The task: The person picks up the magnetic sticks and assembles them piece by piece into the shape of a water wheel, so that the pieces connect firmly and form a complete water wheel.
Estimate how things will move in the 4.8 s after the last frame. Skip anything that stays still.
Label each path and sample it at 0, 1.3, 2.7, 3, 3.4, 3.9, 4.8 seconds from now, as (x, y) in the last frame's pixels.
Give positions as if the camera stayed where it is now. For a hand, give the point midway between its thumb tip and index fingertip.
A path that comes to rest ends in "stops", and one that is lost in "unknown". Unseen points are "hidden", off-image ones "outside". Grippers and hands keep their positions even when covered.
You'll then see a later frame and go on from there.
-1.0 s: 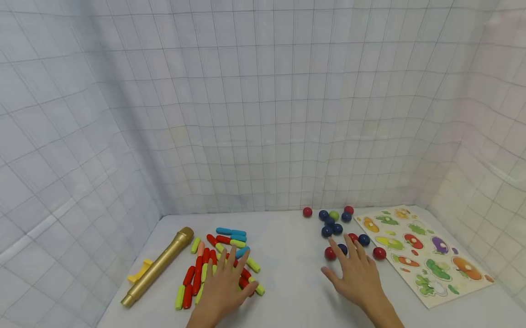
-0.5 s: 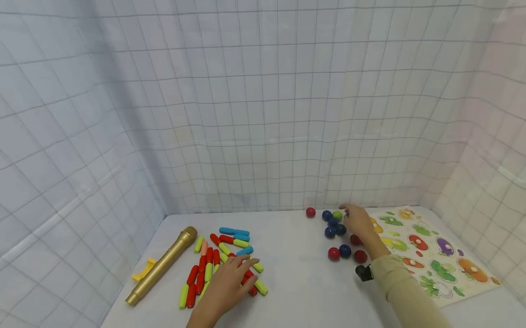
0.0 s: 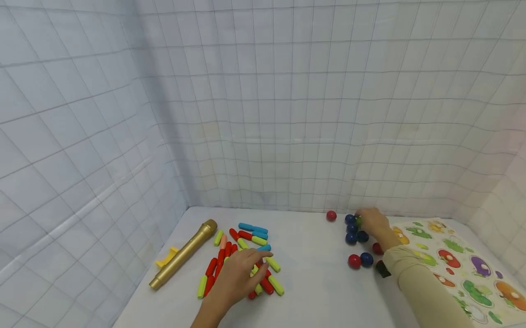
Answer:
green magnetic ball: (358, 220) (325, 315) (315, 320) (318, 315) stops
lime green magnetic stick: (276, 285) (281, 285) (306, 320) (302, 323) (305, 324) (308, 326) outside
lime green magnetic stick: (273, 264) (273, 264) (273, 264) (273, 264) (279, 263) (300, 300) (303, 318)
left hand: (262, 260) (272, 285) (295, 318) (285, 289) (270, 264) (292, 298) (287, 308)
right hand: (350, 221) (313, 316) (304, 319) (305, 316) (305, 311) stops

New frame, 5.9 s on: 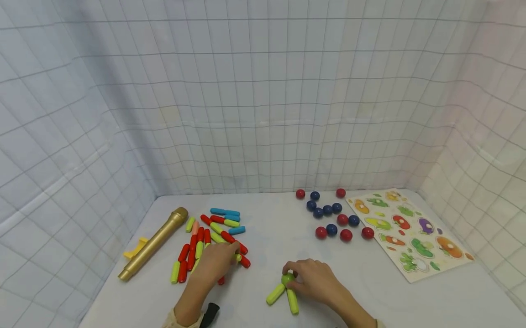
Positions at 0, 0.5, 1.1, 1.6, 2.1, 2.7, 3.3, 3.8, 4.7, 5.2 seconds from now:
lime green magnetic stick: (293, 302) (291, 298) (294, 298) (301, 293) hidden hidden hidden hidden hidden hidden
lime green magnetic stick: (275, 293) (273, 294) (276, 293) (284, 296) (288, 297) (287, 300) (298, 295) (299, 293) stops
lime green magnetic stick: (238, 258) (272, 276) (269, 277) (272, 282) (273, 285) (272, 293) (280, 293) (282, 294) (283, 297) (285, 298)
lime green magnetic stick: (210, 271) (210, 271) (209, 272) (209, 274) (220, 271) (273, 274) (275, 278) (272, 282) (271, 286) (272, 289)
lime green magnetic stick: (203, 272) (203, 272) (203, 272) (203, 272) (203, 272) (203, 272) (203, 272) (204, 276) (270, 269) (274, 274)
red magnetic stick: (221, 272) (221, 272) (221, 272) (221, 272) (230, 272) (236, 268) (241, 266) stops
left hand: (233, 261) (264, 278) (229, 265) (203, 276) (212, 271) (265, 276) (269, 282) (196, 269) (260, 272) (264, 276)

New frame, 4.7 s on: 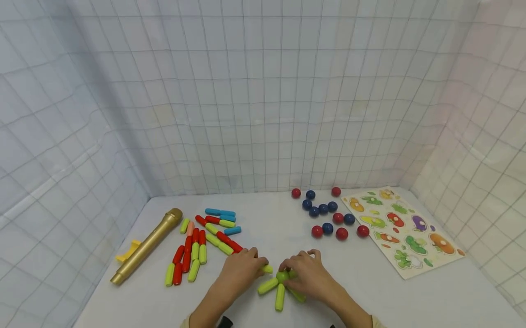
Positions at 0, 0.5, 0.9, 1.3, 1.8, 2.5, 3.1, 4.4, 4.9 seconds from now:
lime green magnetic stick: hidden hidden hidden (294, 255) (290, 255) (288, 254) (285, 255) (279, 257) (280, 258)
lime green magnetic stick: (298, 295) (299, 295) hidden hidden hidden hidden hidden (287, 274) (287, 274)
lime green magnetic stick: (280, 297) (282, 298) (291, 294) (294, 292) (296, 291) (297, 291) hidden (283, 290) (282, 290)
lime green magnetic stick: (267, 286) (268, 290) (276, 292) (280, 293) (282, 294) (283, 294) (285, 295) (267, 298) (267, 299)
lime green magnetic stick: (266, 270) (271, 275) (272, 276) (269, 281) (269, 284) (270, 285) (271, 289) hidden hidden
lime green magnetic stick: (225, 249) (225, 249) (225, 249) (227, 249) (224, 259) (247, 265) (266, 270) (253, 265) (253, 262)
red magnetic stick: (237, 267) (237, 267) (237, 267) (237, 267) (220, 286) (212, 288) stops
red magnetic stick: (239, 260) (239, 260) (239, 260) (239, 260) (233, 269) (235, 258) (229, 262) stops
left hand: (257, 272) (261, 277) (258, 276) (219, 252) (217, 262) (219, 254) (257, 269) (273, 278) (273, 281)
right hand: (273, 279) (274, 277) (274, 276) (274, 274) (272, 275) (273, 275) (272, 276) (282, 273) (282, 272)

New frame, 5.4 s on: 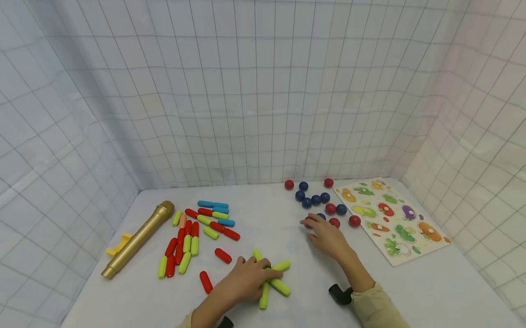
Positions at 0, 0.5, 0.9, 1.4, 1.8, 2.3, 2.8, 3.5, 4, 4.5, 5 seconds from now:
lime green magnetic stick: (281, 267) (279, 261) (282, 260) (282, 256) (281, 261) (274, 254) (271, 251) (267, 253) (268, 254) (272, 260) (269, 264)
lime green magnetic stick: (280, 287) (281, 285) (282, 284) (282, 281) (280, 284) (284, 275) (284, 270) (282, 267) (284, 268) (294, 268) (292, 269)
lime green magnetic stick: (264, 296) (265, 295) (265, 293) (266, 291) (264, 293) (273, 289) (278, 288) (280, 288) (282, 289) (300, 289) (300, 290)
red magnetic ball: (308, 229) (307, 237) (296, 247) (293, 250) (292, 252) (281, 242) (273, 239) (267, 241) (269, 241) (267, 251) (263, 254)
red magnetic ball: (334, 222) (334, 222) (334, 222) (334, 222) (334, 222) (331, 227) (328, 231) (303, 255) (299, 263) (304, 258) (300, 258)
left hand: (265, 283) (266, 281) (265, 276) (266, 272) (265, 279) (265, 278) (271, 282) (272, 285) (274, 286) (283, 293) (284, 302)
right hand: (296, 229) (296, 239) (287, 249) (283, 254) (282, 255) (305, 230) (314, 233) (295, 258) (290, 265) unknown

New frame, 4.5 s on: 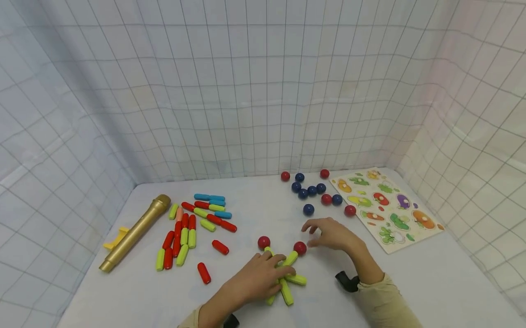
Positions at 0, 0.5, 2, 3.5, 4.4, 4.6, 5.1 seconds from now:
lime green magnetic stick: (290, 259) (288, 259) (279, 251) (272, 247) (267, 245) (264, 251) (261, 255)
lime green magnetic stick: (297, 279) (296, 279) (297, 261) (292, 252) (290, 246) (285, 249) (283, 250)
lime green magnetic stick: (286, 292) (288, 297) (299, 282) (301, 267) (300, 259) (299, 259) (296, 261)
lime green magnetic stick: (271, 300) hidden (289, 295) (300, 284) (299, 277) stops
red magnetic ball: (264, 242) (260, 245) (247, 260) (247, 272) (246, 272) (245, 281) hidden
red magnetic ball: (300, 248) (296, 248) (278, 239) (267, 241) (262, 239) (258, 244) (254, 248)
red magnetic ball: (350, 210) (350, 213) (307, 255) (298, 242) (293, 237) (288, 239) (284, 240)
red magnetic ball: (326, 199) (326, 199) (326, 199) (323, 249) (311, 254) (309, 255) (304, 254)

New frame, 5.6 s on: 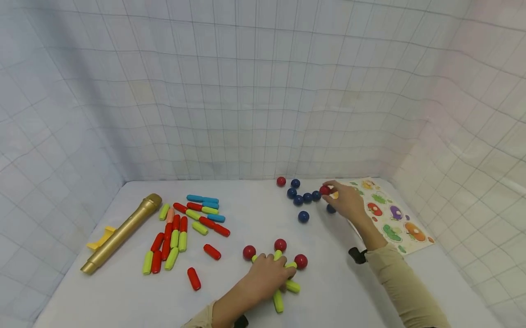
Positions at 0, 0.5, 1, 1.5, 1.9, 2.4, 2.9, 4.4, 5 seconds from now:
lime green magnetic stick: (278, 301) (278, 300) (278, 300) (276, 300) (277, 301) (277, 299) (283, 294) stops
lime green magnetic stick: (293, 286) (292, 285) (291, 285) (291, 287) (292, 287) (293, 289) (295, 279) (296, 277) (289, 273)
red magnetic ball: (301, 261) (300, 261) (300, 260) (299, 261) (299, 263) (300, 264) (301, 257) (301, 254) (301, 250)
red magnetic ball: (325, 190) (318, 272) (308, 290) (305, 293) (305, 295) (306, 296) (309, 283) (308, 280) hidden
red magnetic ball: (281, 181) (281, 181) (281, 181) (281, 181) (281, 181) (276, 184) hidden (292, 312) (291, 310)
left hand: (280, 284) (279, 283) (279, 284) (271, 286) (269, 295) (271, 293) (274, 287) (275, 283) (265, 274)
right hand: (314, 192) (308, 273) (299, 291) (294, 272) (275, 188) (267, 187) (270, 190) (281, 314) (270, 275)

